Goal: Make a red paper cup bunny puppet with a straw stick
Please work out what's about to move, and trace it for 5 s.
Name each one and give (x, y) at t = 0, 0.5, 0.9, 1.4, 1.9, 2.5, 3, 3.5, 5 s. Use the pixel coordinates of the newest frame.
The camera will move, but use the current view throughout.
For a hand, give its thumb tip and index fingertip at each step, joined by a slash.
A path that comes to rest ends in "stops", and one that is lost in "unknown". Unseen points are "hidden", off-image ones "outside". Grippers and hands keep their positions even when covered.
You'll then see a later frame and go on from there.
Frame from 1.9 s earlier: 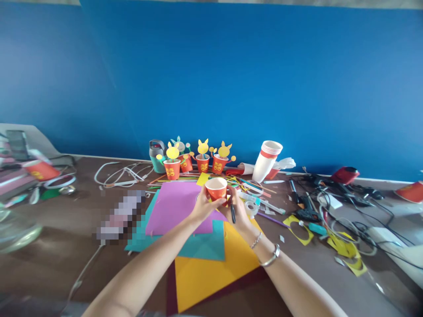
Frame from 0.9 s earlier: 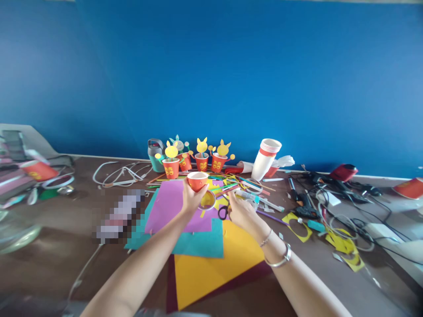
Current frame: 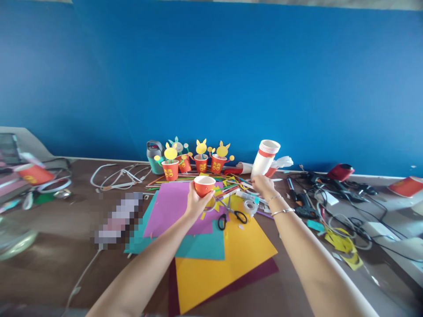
wooden chopstick: (251, 183) (234, 178) (245, 199) (231, 217) (223, 214) (220, 229) (217, 226) (219, 214) (211, 214)
left hand: (212, 191)/(201, 182) (209, 188)/(198, 182) (208, 190)/(199, 183) (207, 191)/(198, 184) (208, 191)/(198, 183) (208, 192)/(197, 184) (211, 195)/(201, 185) (206, 189)/(192, 181) (207, 191)/(195, 178)
right hand: (254, 182)/(252, 185) (233, 181)/(234, 181) (226, 196)/(221, 195) (218, 207)/(208, 203) (215, 203)/(205, 199) (213, 216)/(202, 209) (212, 209)/(202, 200) (214, 202)/(200, 205) (205, 210)/(201, 219)

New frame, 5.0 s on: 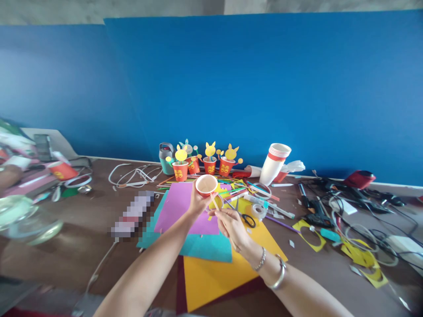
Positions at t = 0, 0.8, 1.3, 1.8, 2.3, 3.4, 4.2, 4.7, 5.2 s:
wooden chopstick: (220, 214) (220, 212) (220, 209) (218, 204) (219, 209) (225, 208) (226, 208) (224, 214) (231, 205)
right hand: (214, 210)/(210, 219) (215, 208)/(212, 217) (215, 207)/(216, 218) (214, 208)/(223, 219) (214, 209)/(218, 222) (218, 204)/(214, 214) (219, 203)/(221, 216) (215, 207)/(219, 219) (235, 210)/(239, 222)

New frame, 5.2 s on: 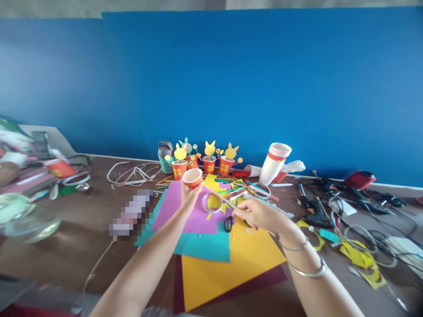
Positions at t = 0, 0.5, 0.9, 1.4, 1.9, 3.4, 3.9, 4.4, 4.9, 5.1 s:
red paper cup: (204, 184) (201, 182) (206, 185) (214, 190) (217, 194) (210, 186) (209, 186) (206, 185) stops
black-handled scissors: (229, 220) (229, 220) (233, 215) (227, 203) (228, 205) (240, 225) stops
wooden chopstick: (230, 205) (257, 193) (270, 196) (270, 196) (270, 196) (263, 190) (262, 189) (249, 211) (246, 212) (245, 212)
right hand: (233, 210)/(237, 222) (252, 202)/(249, 199) (241, 209)/(234, 193) (232, 199)/(221, 187) (232, 201)/(221, 192) (267, 196)/(264, 196) (268, 193)/(263, 193) (249, 214)/(248, 214) (247, 214)/(245, 215) (248, 215)/(244, 215)

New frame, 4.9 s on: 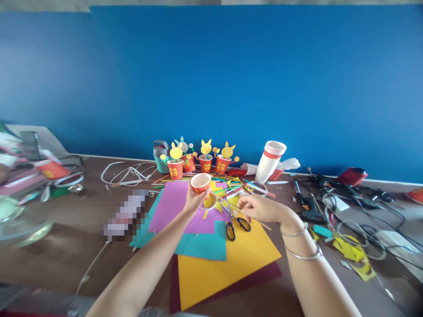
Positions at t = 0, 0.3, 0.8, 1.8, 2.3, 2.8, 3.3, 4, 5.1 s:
red paper cup: (201, 184) (201, 184) (206, 186) (205, 186) (205, 184) (203, 184) (210, 188) (236, 210) (224, 197)
wooden chopstick: (241, 210) (240, 210) (232, 213) (229, 215) (229, 211) (227, 211) (217, 193) hidden (265, 174)
left hand: (209, 189)/(201, 179) (210, 189)/(201, 178) (214, 194)/(204, 181) (213, 193)/(204, 179) (211, 192)/(201, 178) (208, 190)/(201, 177) (215, 195)/(204, 178) (239, 229)/(235, 197) (226, 206)/(220, 188)
right hand: (242, 213)/(240, 213) (244, 213)/(240, 213) (229, 213)/(228, 213) (226, 210)/(225, 214) (223, 207)/(223, 210) (218, 206)/(218, 208) (226, 204)/(228, 211) unknown

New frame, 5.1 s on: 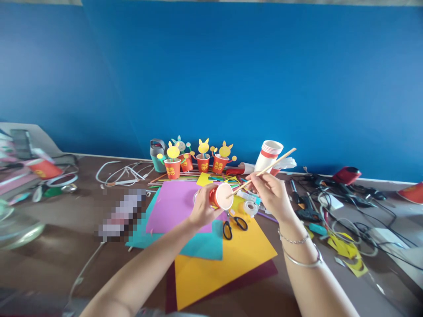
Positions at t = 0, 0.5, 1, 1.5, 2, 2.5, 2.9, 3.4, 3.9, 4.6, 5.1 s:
wooden chopstick: (261, 173) (252, 177) (249, 180) (272, 170) (264, 175) (256, 185) (248, 195) (247, 196) (261, 174) (240, 175) (224, 184)
right hand: (252, 176)/(246, 180) (242, 181)/(238, 185) (241, 184)/(236, 189) (261, 175)/(252, 172) (243, 181)/(237, 184) (233, 187)/(226, 188) (230, 192)/(221, 191) (228, 192)/(219, 191) (242, 184)/(238, 189) (232, 188)/(231, 196) (226, 195)/(226, 204)

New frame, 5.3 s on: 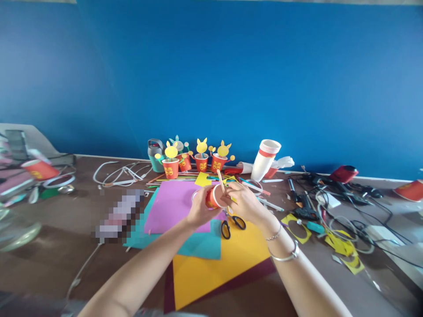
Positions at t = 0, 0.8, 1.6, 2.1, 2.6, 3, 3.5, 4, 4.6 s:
red paper cup: (215, 197) (193, 181) (200, 184) (211, 190) (215, 193) (215, 192) (215, 191) (217, 196) (218, 195)
wooden chopstick: (222, 187) (255, 180) (268, 167) (252, 173) (229, 184) (230, 186) (223, 191) (227, 198) (232, 192)
left hand: (223, 205)/(214, 187) (198, 179)/(194, 173) (197, 180)/(203, 177) (212, 197)/(210, 180) (220, 205)/(216, 184) (220, 204)/(214, 185) (217, 199)/(216, 185) (220, 203)/(221, 190) (224, 207)/(221, 188)
right hand: (223, 195)/(225, 199) (259, 178)/(263, 190) (285, 164)/(285, 168) (244, 175)/(244, 180) (224, 192)/(222, 184) (232, 189)/(232, 192) (219, 198)/(220, 193) (221, 201)/(223, 206) (234, 192)/(229, 193)

